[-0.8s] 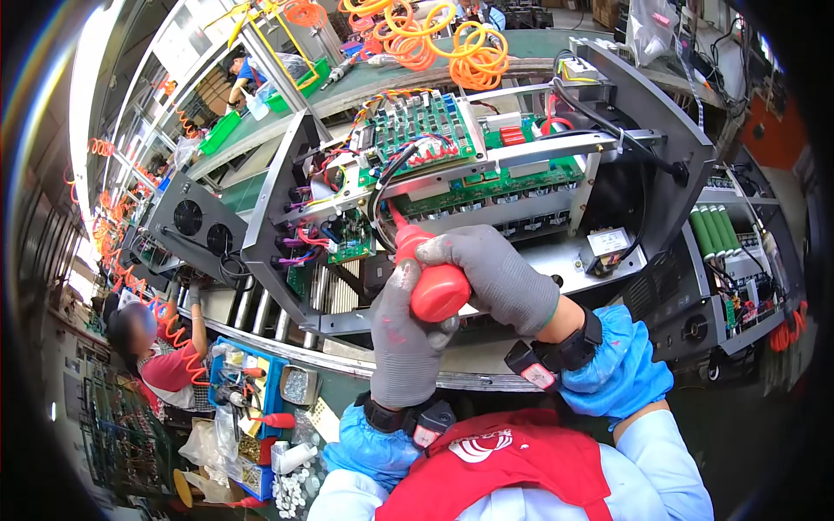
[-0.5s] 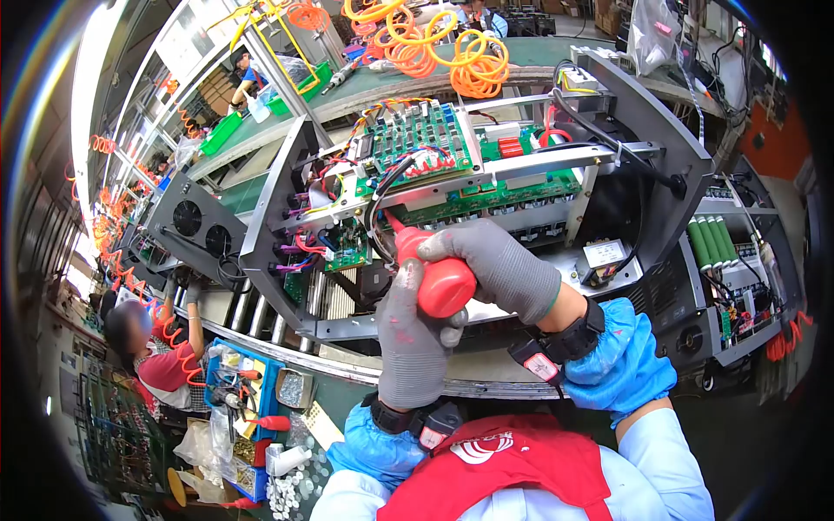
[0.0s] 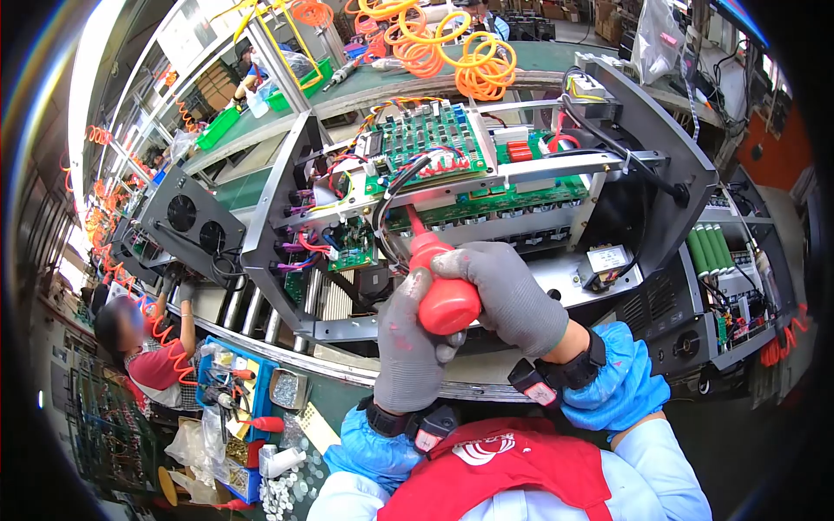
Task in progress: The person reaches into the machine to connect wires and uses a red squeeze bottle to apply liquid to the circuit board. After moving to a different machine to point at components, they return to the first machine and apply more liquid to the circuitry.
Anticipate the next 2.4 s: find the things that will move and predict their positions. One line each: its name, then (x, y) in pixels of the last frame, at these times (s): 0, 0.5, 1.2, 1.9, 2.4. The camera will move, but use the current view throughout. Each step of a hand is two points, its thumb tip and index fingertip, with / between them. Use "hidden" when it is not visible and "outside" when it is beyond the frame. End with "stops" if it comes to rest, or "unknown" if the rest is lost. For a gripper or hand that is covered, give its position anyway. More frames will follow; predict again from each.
red squeeze bottle: (442, 288) (413, 301) (315, 352) (305, 309) (305, 302)
left hand: (413, 269)/(444, 283) (390, 288)/(421, 309) (289, 349)/(317, 355) (270, 287)/(313, 299) (271, 284)/(305, 291)
right hand: (442, 259)/(433, 277) (420, 276)/(416, 298) (317, 343)/(325, 346) (314, 281)/(316, 308) (316, 272)/(317, 297)

